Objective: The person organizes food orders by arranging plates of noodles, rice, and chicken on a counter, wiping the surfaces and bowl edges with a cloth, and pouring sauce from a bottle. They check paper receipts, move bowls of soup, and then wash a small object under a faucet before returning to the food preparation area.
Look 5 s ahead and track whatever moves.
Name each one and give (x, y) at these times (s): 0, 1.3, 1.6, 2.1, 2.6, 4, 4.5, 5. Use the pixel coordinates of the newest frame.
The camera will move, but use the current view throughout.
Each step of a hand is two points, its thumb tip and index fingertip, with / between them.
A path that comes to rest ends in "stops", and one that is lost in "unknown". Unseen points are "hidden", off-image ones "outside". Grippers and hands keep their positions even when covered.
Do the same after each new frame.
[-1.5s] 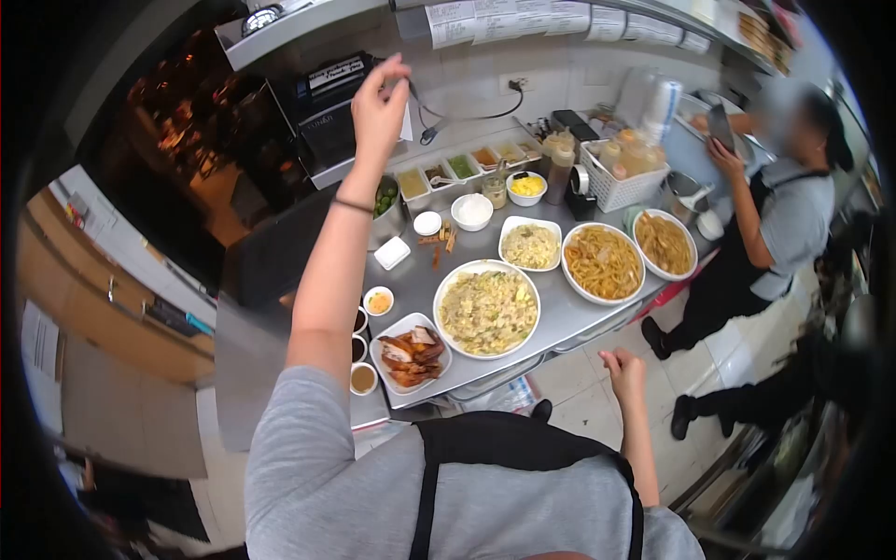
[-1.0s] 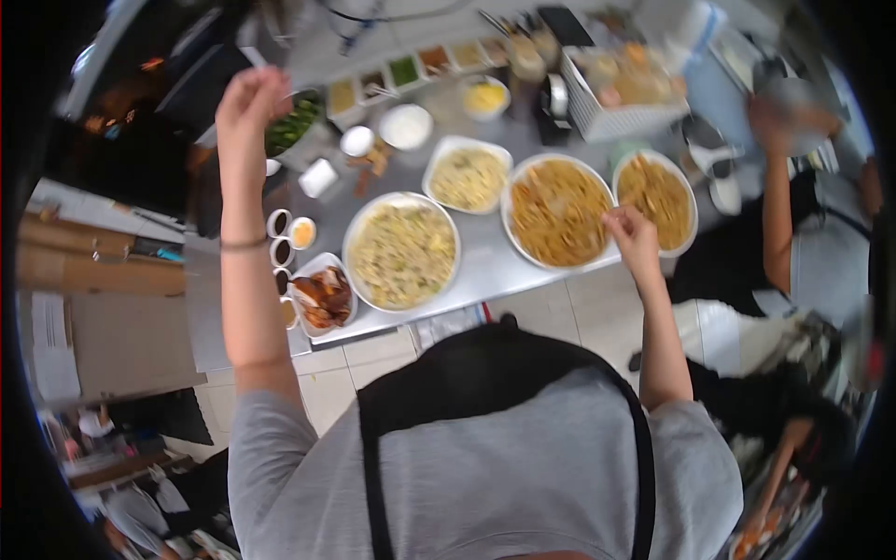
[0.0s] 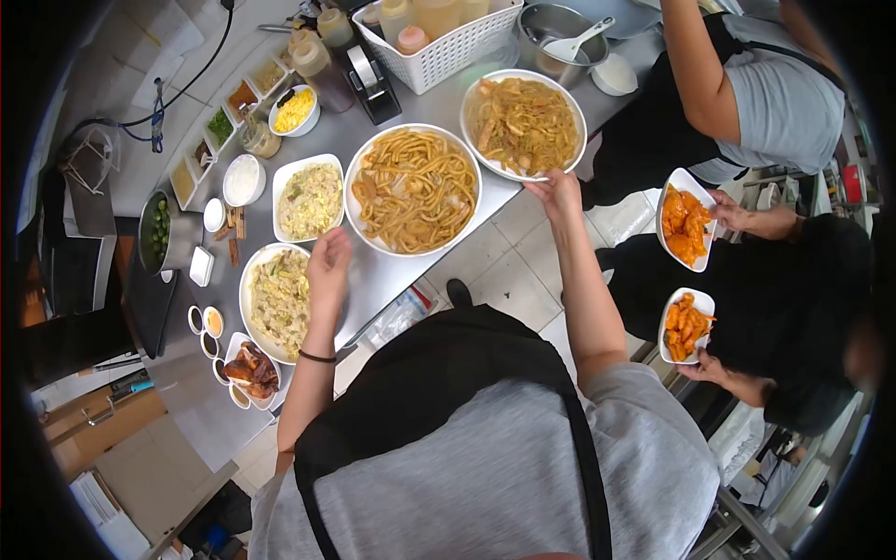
white bowl of thin stir-fried noodles: (524, 126) (271, 295) (282, 278) (272, 303) (276, 299) (264, 247) (310, 129) (325, 102)
green cloth: (487, 67) (487, 67) (428, 69) (273, 104) (259, 214) hidden (462, 51) (462, 51)
left hand: (348, 241)/(341, 225) (221, 348)/(228, 324) (220, 333)/(235, 303) (198, 359)/(215, 321) (235, 368)/(239, 335) (238, 299)/(237, 281) (273, 158)/(278, 149) (286, 124)/(295, 117)
right hand: (547, 167)/(548, 155) outside (461, 72)/(465, 72) (227, 96)/(225, 86) (268, 212)/(257, 217) (408, 29)/(412, 24) (334, 38)/(331, 39) (331, 43)/(330, 44)

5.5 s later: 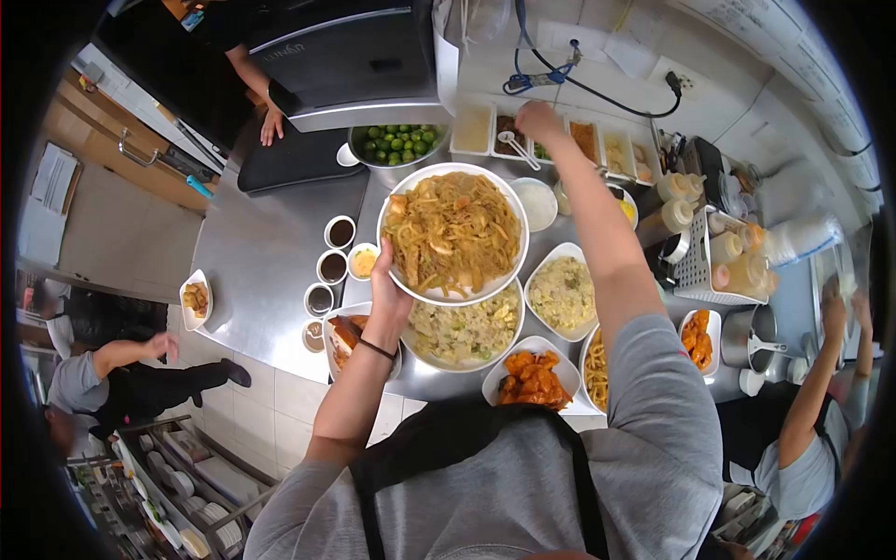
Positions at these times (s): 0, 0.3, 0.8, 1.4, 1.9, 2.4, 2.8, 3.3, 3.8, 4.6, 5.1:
white bowl of thin stir-fried noodles: (454, 234) (447, 230) (444, 232) (440, 233) (459, 247) (379, 310) (387, 369) (349, 415) (319, 427) (348, 399) (360, 410)
small white condiment spoon: (517, 147) (513, 137) (508, 120) (518, 128) (528, 137) stops
right hand: (522, 115)/(525, 116) (501, 135)/(499, 126) (501, 140)/(504, 138) (489, 122)/(486, 120) (495, 253)/(485, 231) (580, 484)/(584, 482) (587, 412)/(588, 409) (581, 376)/(578, 367) (580, 382)/(574, 371) (545, 381)/(537, 368) (568, 388)/(568, 383)

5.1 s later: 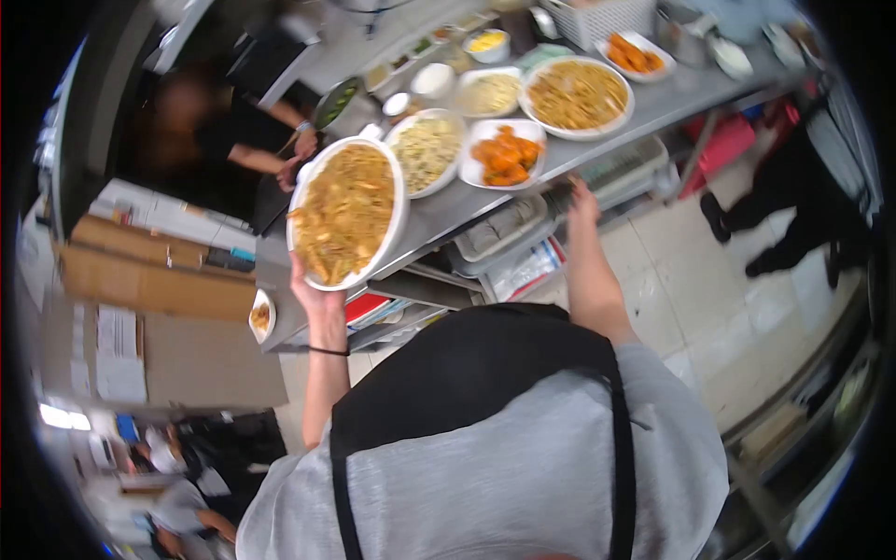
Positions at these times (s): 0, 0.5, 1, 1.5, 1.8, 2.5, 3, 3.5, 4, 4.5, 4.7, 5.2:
white bowl of thin stir-fried noodles: (347, 213) (360, 232) (354, 265) (277, 266) (282, 258) (277, 239) (277, 239) (277, 239) (277, 239) (278, 238) (286, 237) (295, 217)
large round bowl of fried rice: (426, 151) (426, 151) (426, 151) (426, 151) (426, 151) (426, 151) (425, 153) (393, 138) (286, 216) (213, 282) (223, 279) (267, 257)
left hand: (293, 248)/(312, 226) (290, 266)/(307, 243) (299, 303)/(314, 281) (253, 295)/(260, 280) (263, 276)/(271, 268) (259, 242)/(263, 238) (385, 172)/(391, 167) (349, 155)/(354, 153) (271, 263)/(277, 253) (219, 314)/(221, 311) (223, 303)/(226, 300) (252, 279)/(255, 277)
right hand: (580, 178)/(579, 178) (372, 114)/(385, 108) (308, 191)/(316, 175) (457, 69)/(451, 69) (610, 111)/(618, 121) (428, 95)/(429, 95) (398, 93)/(397, 93) (633, 98)/(642, 102) (571, 53)/(580, 29) (287, 221)/(292, 221) (295, 223)/(298, 220) (310, 198)/(312, 184)

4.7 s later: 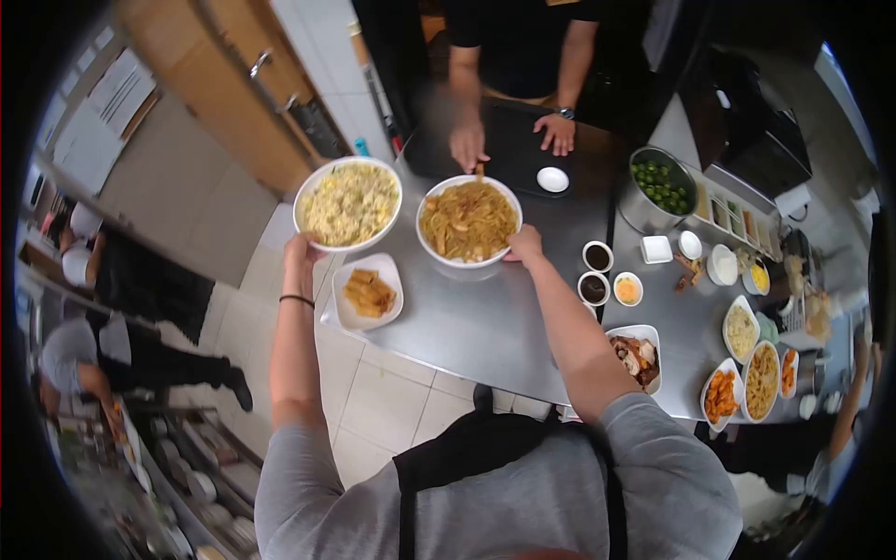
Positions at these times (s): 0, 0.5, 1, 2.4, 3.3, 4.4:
white bowl of thin stir-fried noodles: (469, 221) (519, 228) stops
large round bowl of fried rice: (349, 204) (413, 207) (584, 136) stops
square plate of spring rolls: (368, 293) (368, 293) (357, 289) (631, 372) (671, 365) (671, 365)
square plate of orange glazed pieces: (790, 372) (790, 372) (790, 372) (790, 372) (791, 371) (773, 325)
left hand: (316, 229)/(319, 225) (375, 221)/(377, 219) (323, 272)/(325, 277) (615, 392)/(618, 362) (810, 341)/(802, 337) (771, 322)/(768, 311)
right hand: (512, 233)/(511, 227) (567, 242)/(580, 228) (670, 401)/(667, 383) (788, 413)/(790, 411) (811, 364)/(810, 351) (792, 296)/(790, 297)

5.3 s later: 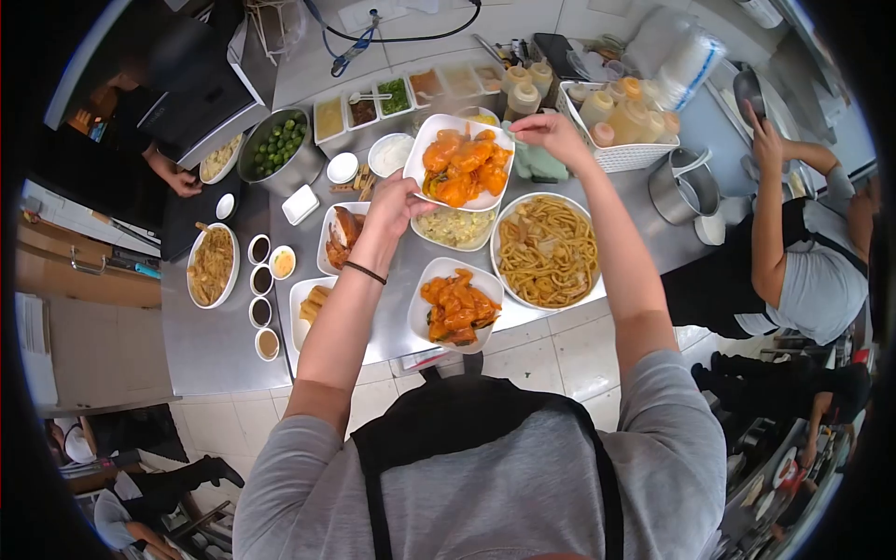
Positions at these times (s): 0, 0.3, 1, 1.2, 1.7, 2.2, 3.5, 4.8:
square plate of orange glazed pieces: (462, 164) (467, 159) (352, 173) (350, 172) (367, 150) (372, 142) (167, 236) (157, 248)
small garnish spoon: hidden hidden (430, 96) (420, 78) (436, 92) (383, 93) hidden hidden
left hand: (418, 182)/(424, 165) (429, 183)/(434, 166) (314, 203)/(322, 188) (310, 198)/(319, 185) (331, 173)/(338, 166) (339, 163)/(346, 154) (165, 256)/(167, 247) (187, 88)/(189, 64)
right hand: (520, 134)/(513, 128) (534, 148)/(527, 142) (436, 89)/(440, 94) (433, 71)/(432, 68) (451, 82)/(452, 84) (416, 81)/(407, 80) (552, 208)/(557, 210) (670, 94)/(721, 64)

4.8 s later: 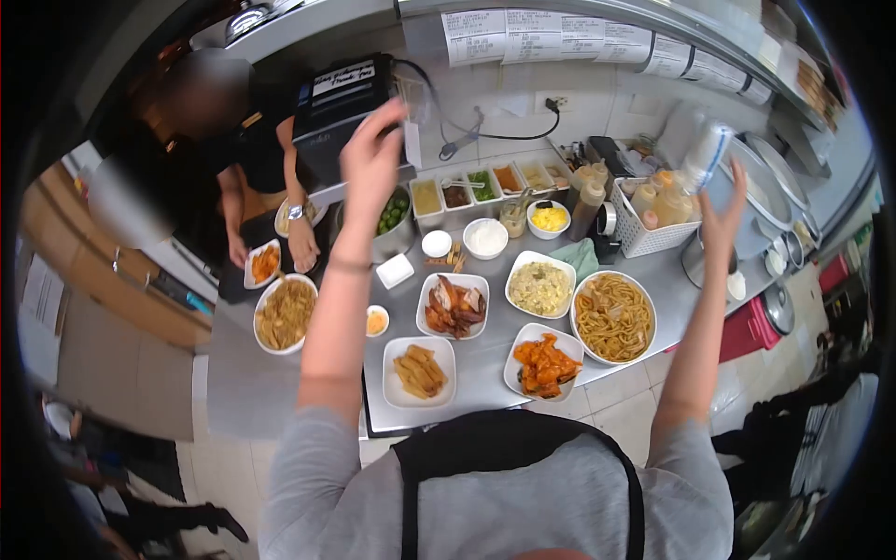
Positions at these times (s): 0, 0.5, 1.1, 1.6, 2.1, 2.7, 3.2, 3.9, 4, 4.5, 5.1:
printed order receipt: (475, 38) (471, 42) (464, 54) hidden hidden hidden (445, 39) (443, 47) (441, 49) hidden hidden
printed order receipt: (533, 36) (533, 36) (533, 36) (533, 36) (533, 36) (533, 36) (533, 36) (533, 36) (533, 36) (538, 54) (543, 76)
left hand: (401, 125)/(401, 106) (463, 47)/(462, 43) (455, 50)/(464, 49) unknown
right hand: (705, 183)/(731, 158) (524, 16)/outside (529, 19)/outside unknown

